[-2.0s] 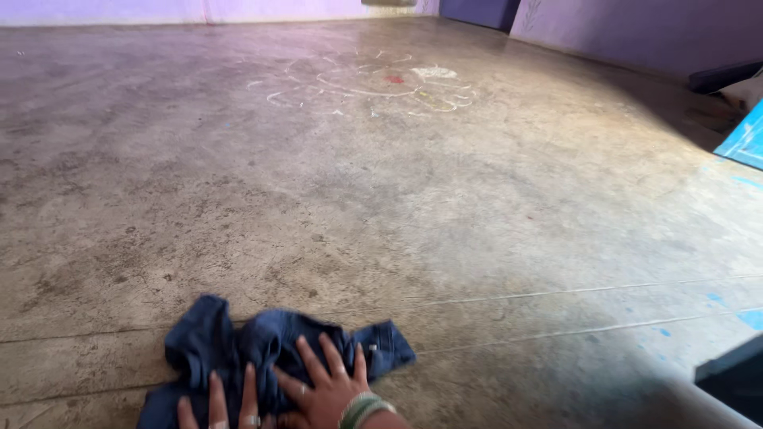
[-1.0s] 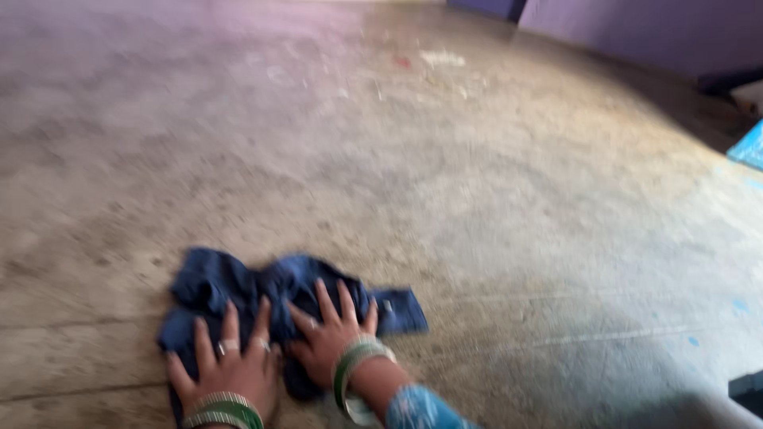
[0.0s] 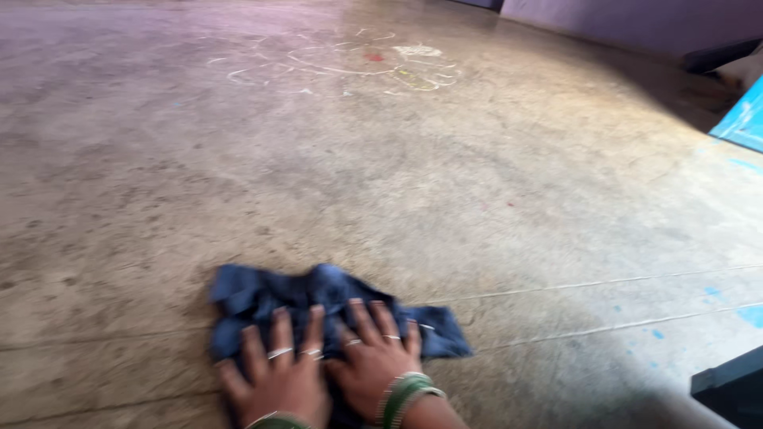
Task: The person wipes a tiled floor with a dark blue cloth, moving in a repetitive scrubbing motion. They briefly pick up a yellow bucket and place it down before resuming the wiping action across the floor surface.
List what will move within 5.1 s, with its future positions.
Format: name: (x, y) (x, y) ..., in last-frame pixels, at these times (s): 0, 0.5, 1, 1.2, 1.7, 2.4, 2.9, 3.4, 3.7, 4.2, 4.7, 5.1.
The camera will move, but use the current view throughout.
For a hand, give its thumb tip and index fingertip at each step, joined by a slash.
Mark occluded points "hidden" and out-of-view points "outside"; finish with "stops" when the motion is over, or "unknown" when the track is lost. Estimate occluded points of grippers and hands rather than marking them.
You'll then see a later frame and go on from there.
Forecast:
dark blue cloth: (328, 328) (397, 345) (98, 312) outside (105, 401) (237, 406) (142, 395) (119, 350) outside (114, 396) (107, 354) outside
left hand: (317, 364)/(313, 311) (380, 375)/(379, 321) (89, 356)/(72, 307) outside outside/(87, 397) outside/(213, 396) outside/(121, 380) (103, 402)/(95, 338) outside outside/(94, 373) (104, 406)/(88, 341) outside
right hand: (327, 366)/(340, 323) (400, 375)/(412, 336) (97, 352)/(120, 302) outside outside/(118, 386) outside/(255, 401) outside/(164, 383) (110, 397)/(139, 336) outside outside/(129, 375) (96, 409)/(126, 339) outside

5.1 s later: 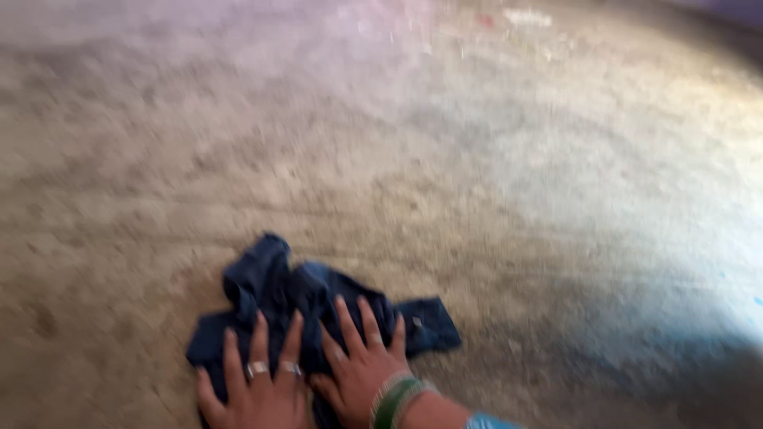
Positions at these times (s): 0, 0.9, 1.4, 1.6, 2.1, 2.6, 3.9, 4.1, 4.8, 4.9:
dark blue cloth: (310, 322) (328, 316) (307, 253) (301, 219) (289, 331) (253, 230) (335, 264) (372, 312) (398, 229) (396, 238)
left hand: (306, 364)/(298, 313) (319, 362)/(311, 304) (301, 290)/(293, 239) (294, 252)/(288, 205) (285, 377)/(270, 321) (250, 266)/(238, 217) (332, 304)/(318, 255) (373, 343)/(361, 300) (391, 262)/(385, 215) (386, 273)/(382, 224)
right hand: (317, 373)/(325, 320) (331, 364)/(337, 313) (310, 286)/(318, 246) (304, 247)/(312, 213) (295, 384)/(301, 326) (259, 262)/(269, 221) (344, 299)/(345, 254) (380, 362)/(383, 310) (400, 261)/(408, 232) (395, 275)/(403, 243)

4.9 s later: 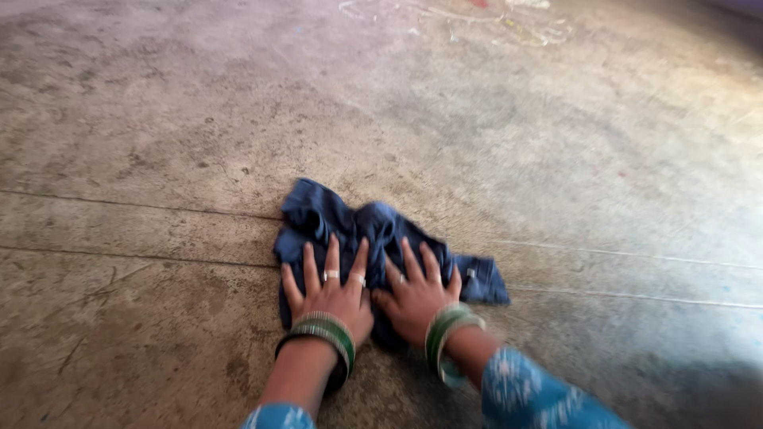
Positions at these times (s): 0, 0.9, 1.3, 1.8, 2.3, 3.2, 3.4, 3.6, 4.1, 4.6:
dark blue cloth: (378, 254) (320, 240) (302, 398) (198, 267) (191, 355) (105, 291) (115, 353) outside (99, 288) (133, 390)
left hand: (366, 294)/(362, 239) (310, 268)/(303, 222) outside/(271, 403) (186, 299)/(183, 245) (183, 410)/(162, 346) (99, 319)/(90, 274) (107, 414)/(84, 352) outside (102, 318)/(76, 273) outside/(105, 388)
right hand: (376, 295)/(387, 258) (317, 280)/(330, 235) outside/(309, 386) (188, 306)/(213, 253) (204, 416)/(214, 344) (95, 331)/(111, 272) (138, 422)/(142, 352) outside (104, 325)/(116, 275) outside/(161, 375)

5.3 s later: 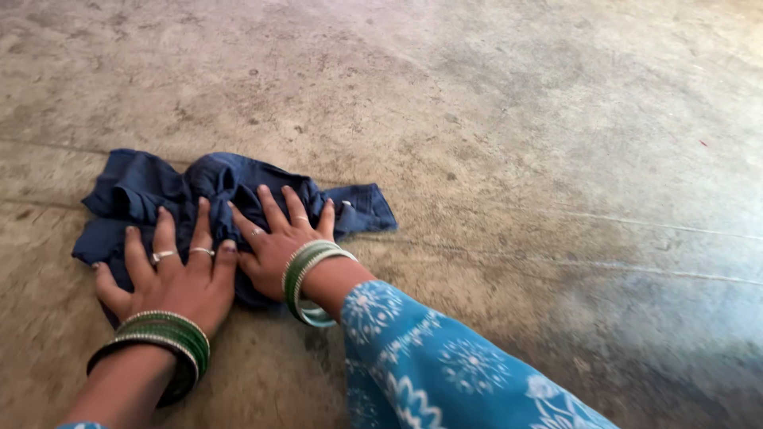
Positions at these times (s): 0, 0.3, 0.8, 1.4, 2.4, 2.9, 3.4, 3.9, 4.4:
dark blue cloth: (219, 214) (222, 240) (282, 334) (325, 231) (389, 215) (356, 375) (310, 203) (289, 330) (273, 276)
left hand: (229, 253)/(203, 206) (232, 289)/(200, 233) (295, 383)/(265, 333) (331, 271)/(309, 218) (391, 245)/(375, 193) (351, 422)/(335, 381) (314, 230)/(294, 180) (297, 398)/(266, 340) (282, 326)/(254, 264)
right hand: (236, 256)/(233, 207) (236, 296)/(236, 234) (315, 391)/(302, 328) (339, 280)/(338, 225) (396, 254)/(398, 212) (360, 421)/(363, 376) (317, 232)/(321, 191) (310, 400)/(311, 335) (283, 327)/(287, 268)

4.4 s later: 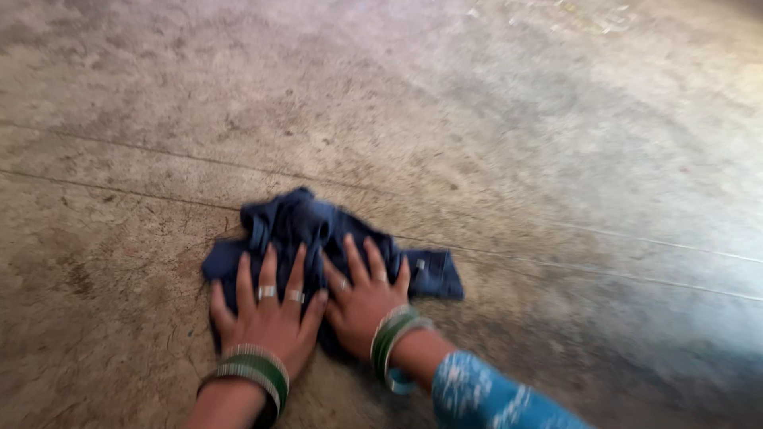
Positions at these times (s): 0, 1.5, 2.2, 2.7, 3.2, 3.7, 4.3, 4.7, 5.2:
dark blue cloth: (315, 256) (376, 210) outside (533, 302) outside (627, 370) outside outside outside
left hand: (321, 297)/(300, 245) (372, 246)/(365, 198) outside (522, 327)/(519, 277) outside (604, 424)/(605, 355) outside outside outside
right hand: (323, 298)/(325, 251) (375, 250)/(384, 212) outside (529, 337)/(544, 298) outside (619, 428)/(629, 380) outside outside outside

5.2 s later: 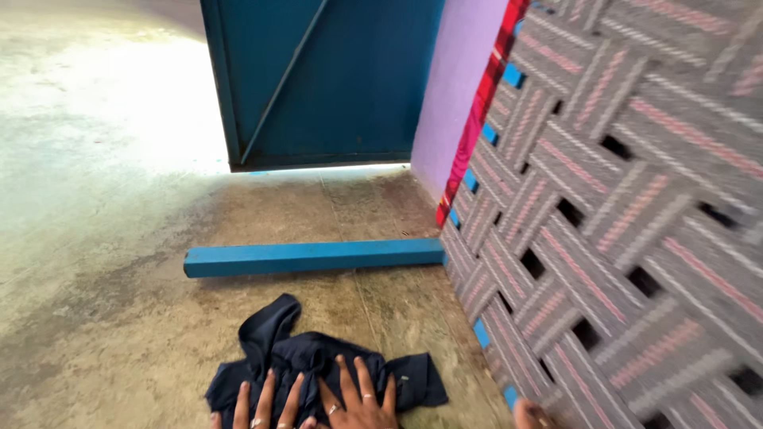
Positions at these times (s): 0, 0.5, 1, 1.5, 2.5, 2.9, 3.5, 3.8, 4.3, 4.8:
dark blue cloth: (310, 372) (297, 330) (319, 282) (344, 373) (361, 388) (307, 317) (307, 356) (233, 428) (221, 309) (242, 419)
left hand: (307, 414)/(300, 373) (294, 368)/(284, 322) (318, 307)/(306, 271) (343, 402)/(334, 362) (362, 425)/(346, 390) (298, 342)/(297, 301) (296, 383)/(290, 347) outside (212, 348)/(210, 307) outside/(229, 424)
right hand: (311, 419)/(317, 377) (299, 364)/(304, 322) (323, 307)/(325, 275) (347, 417)/(353, 367) (367, 416)/(371, 382) (306, 343)/(314, 305) (305, 390)/(314, 346) outside/(233, 428) (218, 341)/(232, 302) outside/(255, 408)

